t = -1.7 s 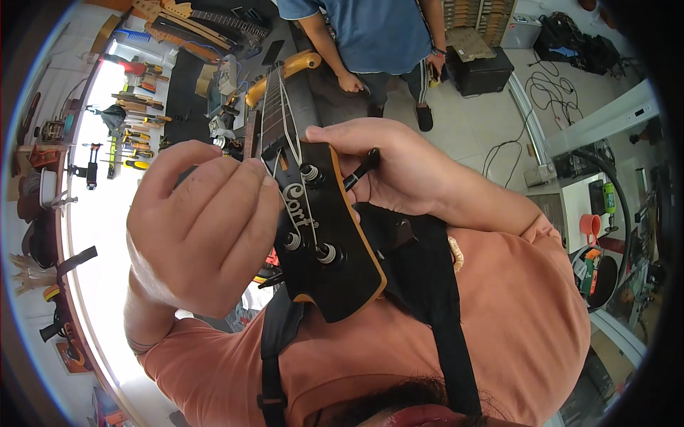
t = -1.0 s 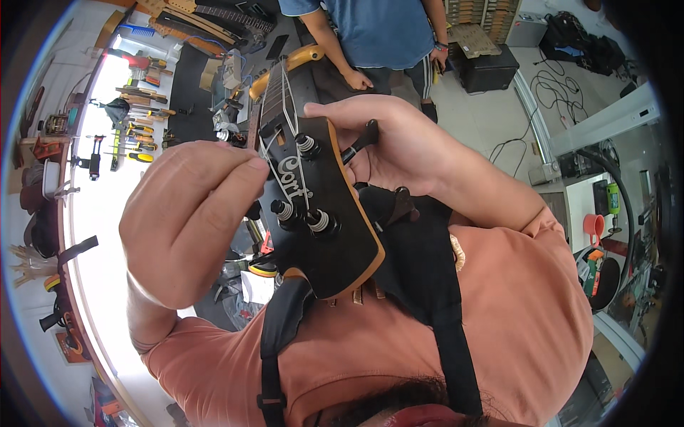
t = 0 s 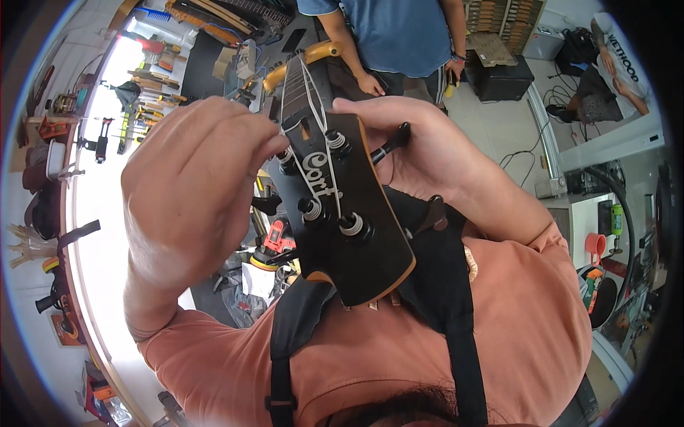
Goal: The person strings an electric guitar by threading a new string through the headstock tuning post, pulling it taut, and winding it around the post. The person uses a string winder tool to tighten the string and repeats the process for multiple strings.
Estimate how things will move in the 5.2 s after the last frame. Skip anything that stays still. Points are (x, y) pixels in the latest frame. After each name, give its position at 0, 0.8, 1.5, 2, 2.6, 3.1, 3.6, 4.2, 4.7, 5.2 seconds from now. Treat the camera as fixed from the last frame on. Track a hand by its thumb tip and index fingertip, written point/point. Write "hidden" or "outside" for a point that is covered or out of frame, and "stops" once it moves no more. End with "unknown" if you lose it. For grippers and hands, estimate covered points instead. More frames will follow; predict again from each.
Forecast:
Cort bass guitar with black headstock: (322, 168) (316, 162) (313, 166) (315, 171) (323, 191) (342, 206) (348, 182) (349, 181) (347, 183) (330, 189)
small silver hex key: (293, 127) (273, 133) (285, 131) (295, 145) (307, 155) (314, 182) hidden hidden (297, 174) (306, 176)
left hand: (267, 143)/(265, 129) (232, 135)/(239, 129) (266, 169)/(264, 157) (278, 176)/(276, 164) (290, 204)/(284, 192) (296, 219)/(291, 207) (284, 197)/(281, 183) (263, 184)/(277, 164) (284, 171)/(272, 159) (272, 220)/(261, 231)
right hand: (349, 99)/(322, 136) (343, 92)/(323, 129) (344, 100)/(336, 133) (346, 104)/(341, 137) (353, 123)/(333, 166) (362, 138)/(345, 171) (367, 121)/(330, 144) (370, 118)/(334, 141) (366, 126)/(339, 146) (358, 122)/(337, 159)

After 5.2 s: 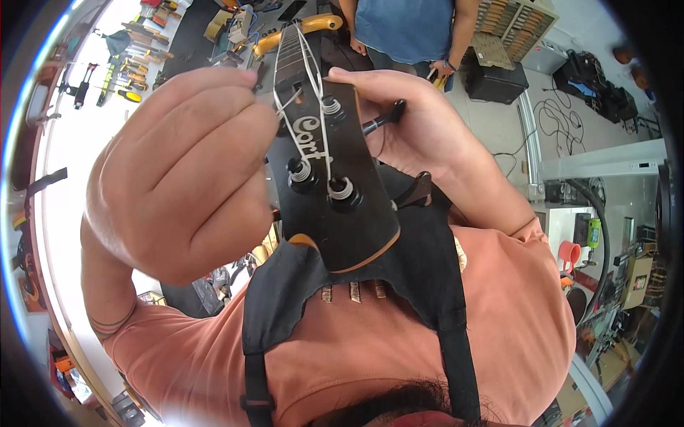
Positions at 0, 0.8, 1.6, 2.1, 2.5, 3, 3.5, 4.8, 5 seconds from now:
Cort bass guitar with black headstock: (311, 133) (306, 144) (301, 144) (302, 142) (304, 142) (302, 138) (310, 134) (322, 124) (285, 124)
small silver hex key: (289, 102) hidden (295, 78) (299, 83) (302, 86) (287, 76) (299, 66) hidden hidden
left hand: (241, 153)/(226, 156) (258, 136)/(270, 119) (265, 57)/(257, 63) (257, 132)/(272, 127) (270, 81)/(266, 85) (267, 47)/(262, 56) (243, 34)/(243, 42) (161, 165)/(127, 160) (163, 179)/(134, 183)
right hand: (352, 67)/(323, 102) (342, 76)/(318, 115) (344, 78)/(310, 105) (345, 72)/(317, 109) (342, 72)/(315, 109) (342, 68)/(315, 99) (346, 69)/(319, 101) (314, 65)/(274, 85) (291, 75)/(258, 100)

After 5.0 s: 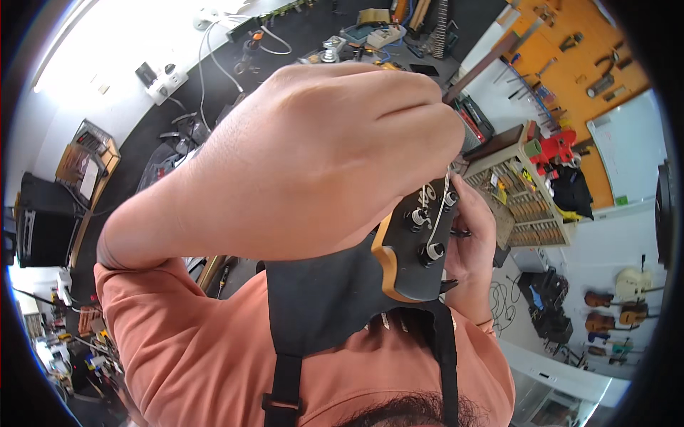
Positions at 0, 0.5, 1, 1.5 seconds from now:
Cort bass guitar with black headstock: (430, 197) (372, 218) (272, 150) (270, 188)
left hand: (408, 170)/(414, 153) (275, 193)/(263, 184) (229, 210)/(225, 206) (227, 214)/(228, 214)
right hand: (468, 185)/(431, 164) (390, 172)/(349, 158) (292, 187)/(278, 183) (272, 202)/(268, 199)

